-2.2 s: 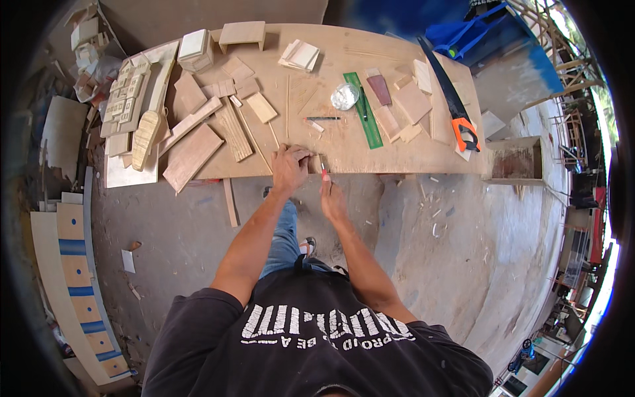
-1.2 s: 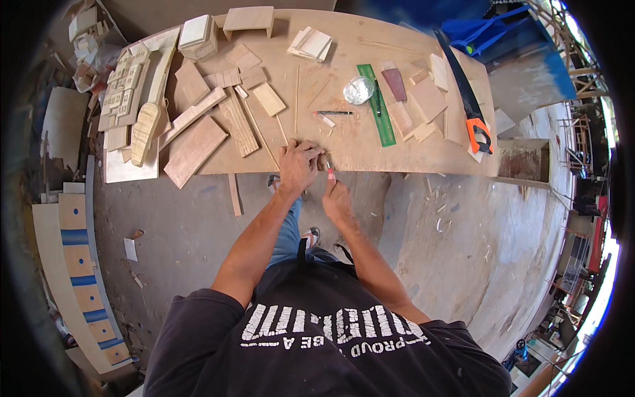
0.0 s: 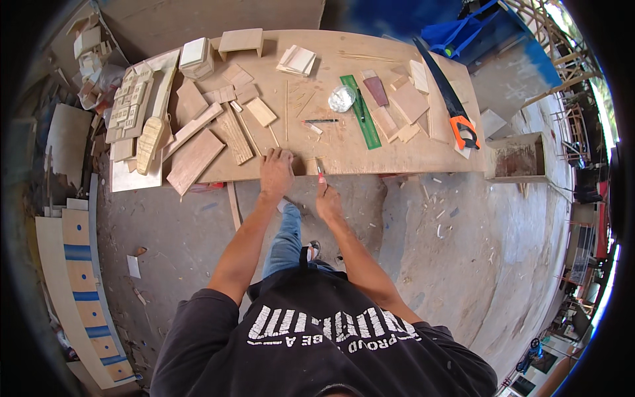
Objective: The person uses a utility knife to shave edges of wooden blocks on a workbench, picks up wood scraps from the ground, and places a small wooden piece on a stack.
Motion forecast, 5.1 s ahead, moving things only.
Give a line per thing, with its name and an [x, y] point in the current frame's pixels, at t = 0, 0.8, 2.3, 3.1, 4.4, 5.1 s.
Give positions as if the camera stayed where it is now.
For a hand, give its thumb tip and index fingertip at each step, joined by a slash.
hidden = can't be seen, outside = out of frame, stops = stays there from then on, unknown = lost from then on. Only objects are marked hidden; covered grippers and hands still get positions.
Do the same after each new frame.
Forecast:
red utility knife: [321, 177] [324, 184] [322, 183] [320, 178] [322, 180] [331, 165]
small wooden block: [296, 165] [312, 170] stops
left hand: [293, 160]/[292, 157] [308, 165]/[309, 164] [308, 166]/[314, 163] [308, 173]/[313, 166] [306, 177]/[314, 169] [308, 173]/[309, 168]
right hand: [322, 178]/[320, 191] [325, 185]/[322, 199] [322, 183]/[320, 198] [319, 177]/[316, 192] [318, 176]/[317, 196] [321, 170]/[326, 166]

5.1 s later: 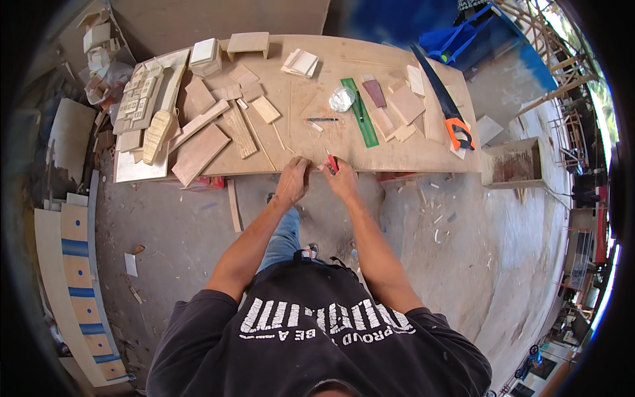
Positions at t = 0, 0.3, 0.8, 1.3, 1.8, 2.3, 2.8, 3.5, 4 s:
red utility knife: [331, 163] [328, 168] [363, 172] [343, 163] [320, 179] [320, 181] [319, 181] [320, 182] [314, 177]
small wooden block: [311, 167] [310, 172] [331, 188] [306, 171] [307, 165] stops
left hand: [309, 169]/[310, 164] [313, 172]/[311, 169] [333, 189]/[334, 188] [311, 175]/[313, 172] [304, 165]/[307, 163] [304, 165]/[308, 162] [305, 166]/[310, 162] [305, 168]/[311, 163] [303, 165]/[306, 161]
right hand: [322, 167]/[326, 164] [322, 170]/[326, 168] [341, 186]/[341, 186] [338, 169]/[335, 180] [321, 178]/[314, 195] [320, 180]/[316, 197] [318, 180]/[319, 193] [317, 181]/[321, 193] [312, 177]/[316, 187]

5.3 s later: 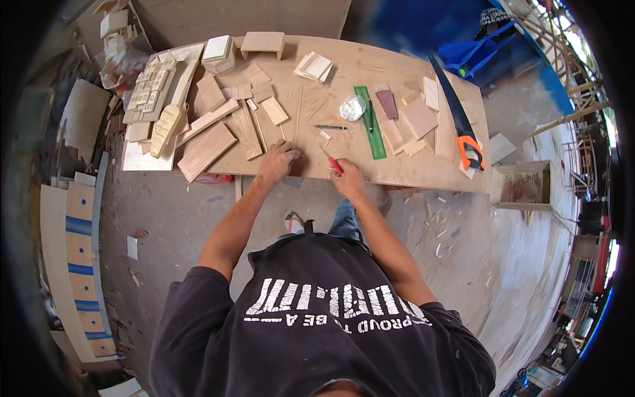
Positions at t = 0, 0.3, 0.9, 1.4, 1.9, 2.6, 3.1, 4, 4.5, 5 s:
red utility knife: [333, 163] [323, 165] [319, 150] [324, 149] [312, 159] stops
small wooden block: [297, 162] [296, 164] [301, 165] [302, 166] [304, 169] [294, 177] [300, 175] [301, 171] [301, 173] [285, 176]
left hand: [294, 159]/[297, 154] [294, 161]/[295, 155] [296, 163]/[298, 157] [299, 165]/[300, 160] [306, 168]/[307, 163] [299, 177]/[298, 170] [304, 178]/[306, 167] [300, 171]/[303, 164] [303, 178]/[307, 169] [279, 177]/[277, 164]
right hand: [331, 172]/[334, 167] [326, 171]/[328, 168] [318, 156]/[323, 157] [322, 157]/[325, 156] [315, 166]/[318, 163] stops

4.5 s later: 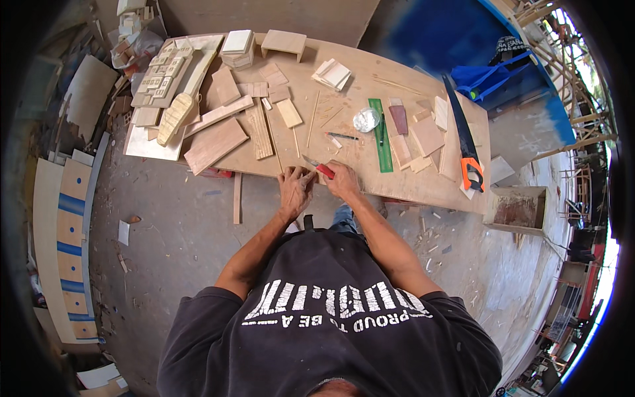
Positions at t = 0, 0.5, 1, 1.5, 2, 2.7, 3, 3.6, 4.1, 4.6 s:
red utility knife: [322, 169] [323, 168] [320, 171] [321, 170] [322, 169] [332, 193] [324, 193] [326, 192] [324, 190] [325, 186]
small wooden block: [309, 178] [293, 179] [309, 177] [298, 176] [310, 174] [315, 173] [319, 176] stops
left hand: [311, 183]/[316, 174] [286, 179]/[286, 167] [311, 184]/[307, 165] [299, 177]/[295, 164] [311, 174]/[312, 169] [314, 171]/[316, 171] stops
right hand: [323, 175]/[325, 170] [323, 174]/[326, 170] [323, 175]/[324, 170] [323, 175]/[324, 170] [323, 174]/[326, 170] [335, 192]/[323, 205] [325, 192]/[311, 204] [326, 191]/[317, 205] [325, 188]/[318, 203] [324, 184]/[318, 200]

